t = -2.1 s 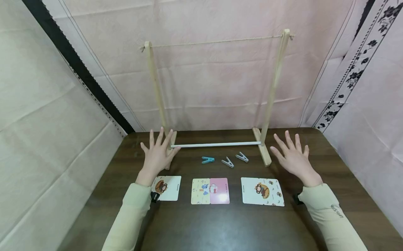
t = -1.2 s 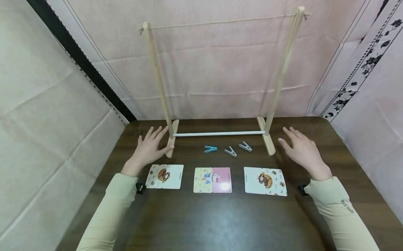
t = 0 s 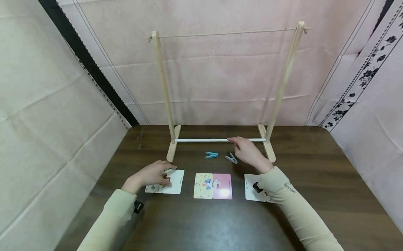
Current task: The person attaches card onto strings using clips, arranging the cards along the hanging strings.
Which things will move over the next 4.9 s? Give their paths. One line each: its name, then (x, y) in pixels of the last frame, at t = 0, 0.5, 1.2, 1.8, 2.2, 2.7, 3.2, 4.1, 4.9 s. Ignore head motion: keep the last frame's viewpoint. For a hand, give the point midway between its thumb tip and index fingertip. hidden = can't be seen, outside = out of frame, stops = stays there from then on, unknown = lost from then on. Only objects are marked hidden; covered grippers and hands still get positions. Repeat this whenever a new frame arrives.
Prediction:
white card with monkey picture: (166, 182) (166, 182) (166, 182) (166, 182) (164, 185) (164, 182) (162, 181) (161, 177) (163, 170)
left hand: (173, 176) (173, 179) (171, 180) (171, 179) (171, 179) (170, 176) (168, 173) (165, 168) (164, 160)
right hand: (230, 142) (218, 147) (214, 148) (210, 151) (208, 153) (206, 154) (204, 155) (204, 157) (210, 155)

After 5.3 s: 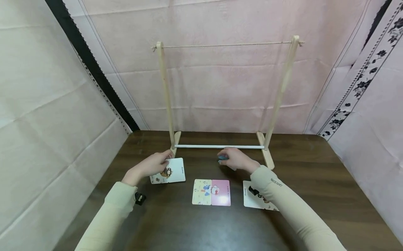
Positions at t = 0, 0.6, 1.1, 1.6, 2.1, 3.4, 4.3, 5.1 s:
white card with monkey picture: (168, 171) (176, 163) (182, 158) (190, 150) (196, 145) (206, 111) (210, 88) (220, 80)
turquoise clothespin: (222, 158) (233, 158) (241, 158) (247, 158) (255, 160) (264, 163) stops
left hand: (169, 161) (178, 154) (185, 149) (192, 141) (198, 135) (201, 101) (199, 79) (208, 71)
right hand: (217, 159) (229, 158) (237, 158) (244, 159) (251, 160) (260, 163) (262, 162) (264, 163)

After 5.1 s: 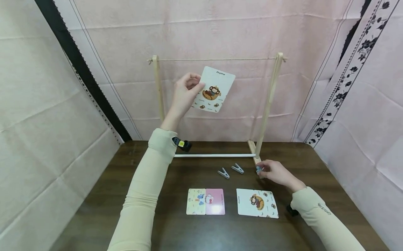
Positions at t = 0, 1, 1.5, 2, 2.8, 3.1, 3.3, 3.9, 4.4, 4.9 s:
turquoise clothespin: (259, 169) (261, 165) (261, 165) (266, 159) (277, 138) (281, 128) (282, 122) (281, 103) (285, 85) (296, 67)
right hand: (256, 170) (258, 165) (258, 165) (263, 159) (273, 138) (277, 128) (277, 122) (278, 101) (285, 78) (295, 60)

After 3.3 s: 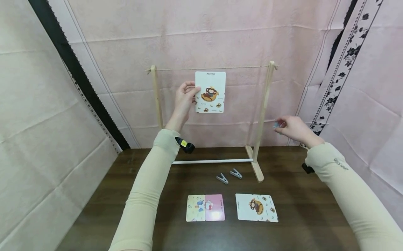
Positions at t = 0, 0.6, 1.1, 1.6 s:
turquoise clothespin: (276, 125) (275, 107) (278, 91) (286, 73)
right hand: (272, 126) (271, 106) (277, 84) (286, 67)

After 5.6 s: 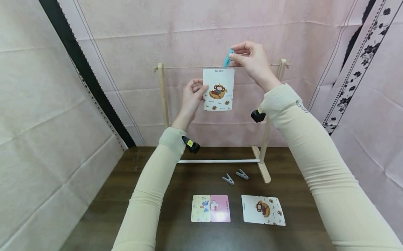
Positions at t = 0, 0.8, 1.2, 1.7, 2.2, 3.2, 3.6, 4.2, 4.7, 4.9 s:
turquoise clothespin: (229, 59) (225, 61) (225, 63) (224, 64) (223, 65) stops
left hand: (205, 83) (206, 83) (206, 82) (206, 82) (206, 82) (206, 84) (206, 84) (207, 88) (206, 96) (204, 99)
right hand: (230, 52) (226, 53) (225, 56) (224, 57) (222, 58) (221, 59) (220, 59) (231, 57) (236, 75) (237, 81)

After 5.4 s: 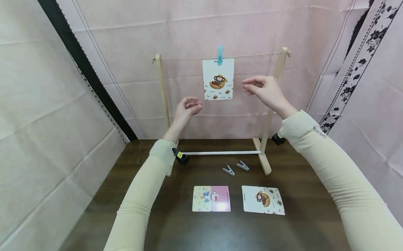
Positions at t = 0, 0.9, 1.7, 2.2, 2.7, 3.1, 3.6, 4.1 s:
left hand: (198, 102) (192, 116) (187, 128) (191, 138) (197, 150) (198, 156) (200, 164) (205, 171)
right hand: (242, 85) (243, 113) (247, 127) (244, 135) (241, 147) (236, 154) (235, 160) (234, 161)

